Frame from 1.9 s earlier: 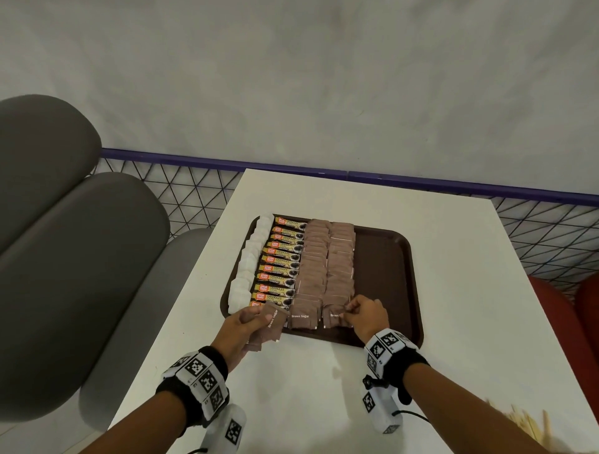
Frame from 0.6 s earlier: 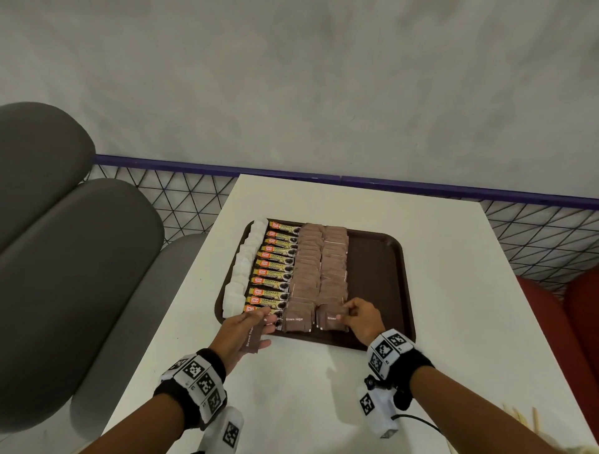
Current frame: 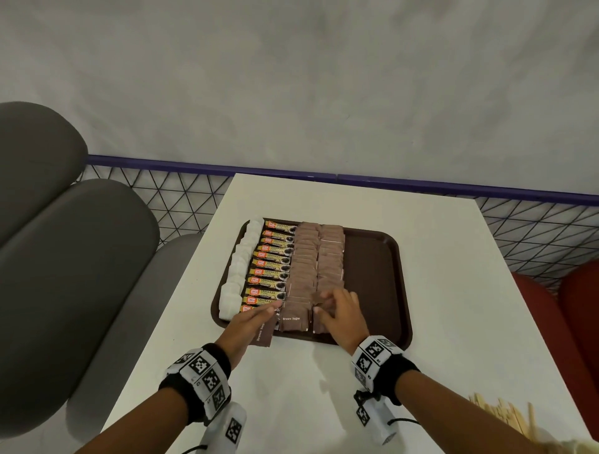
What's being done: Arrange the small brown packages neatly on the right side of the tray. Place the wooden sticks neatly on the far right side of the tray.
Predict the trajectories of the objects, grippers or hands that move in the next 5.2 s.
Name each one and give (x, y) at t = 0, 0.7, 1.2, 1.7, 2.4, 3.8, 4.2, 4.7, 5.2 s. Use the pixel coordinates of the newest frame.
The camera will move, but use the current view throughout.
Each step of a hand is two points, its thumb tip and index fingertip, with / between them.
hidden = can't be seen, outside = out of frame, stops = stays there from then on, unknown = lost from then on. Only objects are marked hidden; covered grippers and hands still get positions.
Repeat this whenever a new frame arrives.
brown sugar packet: (265, 331) (288, 316) (321, 307) (324, 325) stops
bundle of wooden sticks: (506, 417) (506, 417) (506, 417) (506, 417) outside (489, 451) (481, 453) (466, 432) (483, 405)
left hand: (274, 306)/(282, 297) (285, 312)/(284, 310) (276, 308)/(277, 299) (283, 322)/(284, 314) (387, 396)/(391, 380) (386, 388)/(388, 369) (371, 388)/(369, 364) (355, 380)/(355, 355) (397, 393)/(392, 360)
right hand: (314, 306)/(320, 297) (301, 312)/(303, 306) (326, 307)/(330, 303) (333, 323)/(335, 310) (441, 407)/(484, 399) (436, 439)/(432, 408) (421, 421)/(424, 404) (404, 398)/(409, 390) (369, 329)/(359, 328)

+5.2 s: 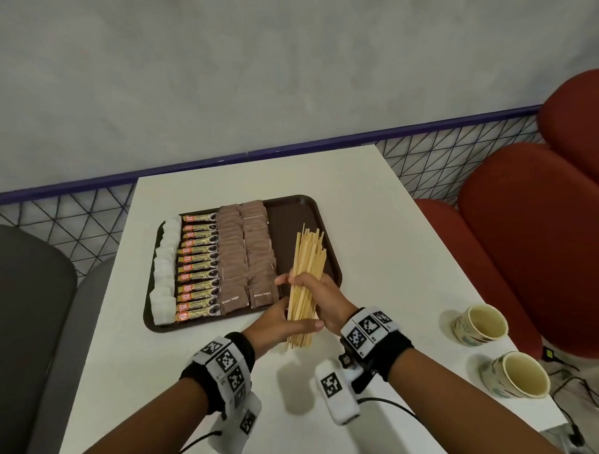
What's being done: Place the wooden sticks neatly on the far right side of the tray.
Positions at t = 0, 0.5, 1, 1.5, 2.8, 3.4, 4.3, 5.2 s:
bundle of wooden sticks: (305, 286) (292, 292) (282, 287) (265, 287) (218, 264) (216, 259) (191, 246) (267, 258)
left hand: (324, 324)/(318, 300) (310, 314)/(311, 307) (302, 304)/(300, 294) (291, 284)/(288, 284) (257, 258)/(235, 247) (250, 251)/(247, 250) (225, 239)/(220, 236) (292, 268)/(290, 267)
right hand: (291, 280)/(279, 282) (279, 286)/(273, 284) (271, 226)/(260, 231) (258, 230)/(249, 241) (205, 224)/(199, 217) (218, 212)/(218, 193) (234, 230)/(218, 239) (263, 234)/(261, 234)

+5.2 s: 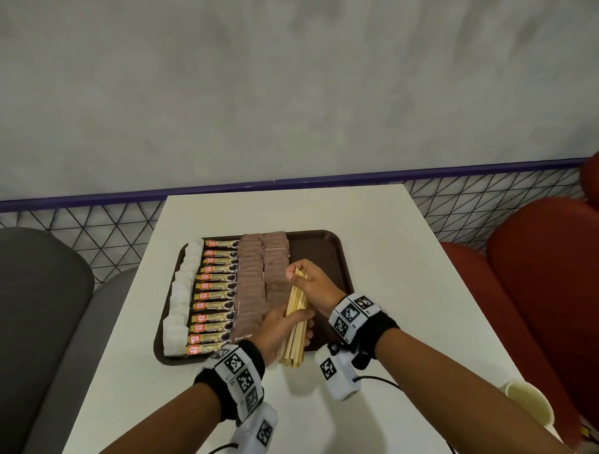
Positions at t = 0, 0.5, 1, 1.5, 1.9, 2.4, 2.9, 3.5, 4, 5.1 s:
bundle of wooden sticks: (297, 318) (317, 303) (328, 295) (329, 298) (321, 301) (317, 301) (320, 299) stops
left hand: (314, 315)/(311, 313) (328, 298)/(329, 298) (341, 291)/(334, 291) (326, 287)/(325, 290) (313, 289)/(319, 293) (299, 283)/(303, 286) (289, 263)/(300, 256) (292, 267)/(305, 254) (295, 265)/(305, 260) (317, 265)/(326, 260)
right hand: (286, 274)/(285, 274) (306, 261)/(305, 256) (349, 252)/(343, 264) (340, 257)/(331, 270) (327, 259)/(321, 268) (318, 268)/(310, 274) (324, 315)/(307, 305) (319, 334)/(302, 322) (316, 332)/(300, 320) (336, 330)/(332, 319)

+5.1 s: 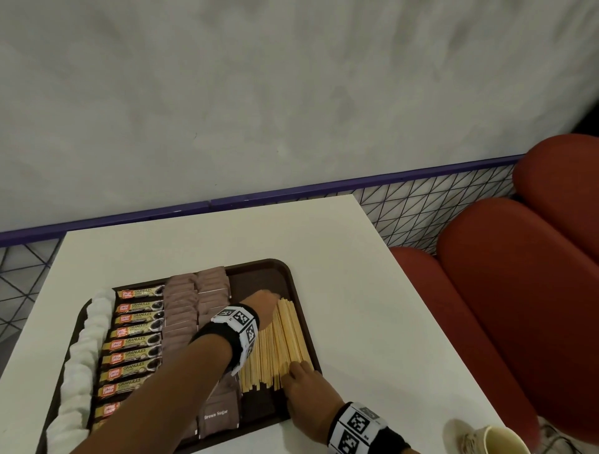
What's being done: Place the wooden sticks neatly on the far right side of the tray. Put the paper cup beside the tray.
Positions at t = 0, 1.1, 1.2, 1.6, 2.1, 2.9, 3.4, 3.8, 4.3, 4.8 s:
bundle of wooden sticks: (276, 344) (219, 279) stops
dark brown serving tray: (186, 354) (186, 354) (192, 359) (175, 324) (150, 287) stops
paper cup: (494, 443) (494, 443) (494, 443) (494, 443) (494, 443) (494, 443) (494, 443) (477, 448) (309, 297) (272, 278)
paper cup: hidden hidden hidden hidden hidden hidden outside outside (373, 306) (268, 239)
left hand: (264, 306)/(275, 296) (58, 407)/(62, 364) (48, 433)/(40, 400) (26, 428)/(35, 406) (15, 373)/(26, 352) (112, 329)/(99, 285) (451, 444)/(469, 401) (450, 445)/(459, 435) (305, 303)/(305, 291) (265, 282)/(264, 276)
right hand: (291, 393)/(285, 376) (306, 363)/(310, 335) (311, 375)/(316, 350) (294, 349)/(294, 327) (255, 305)/(257, 289) (335, 320)/(336, 295) outside/(547, 416) outside (378, 326)/(372, 289) (272, 254)/(267, 225)

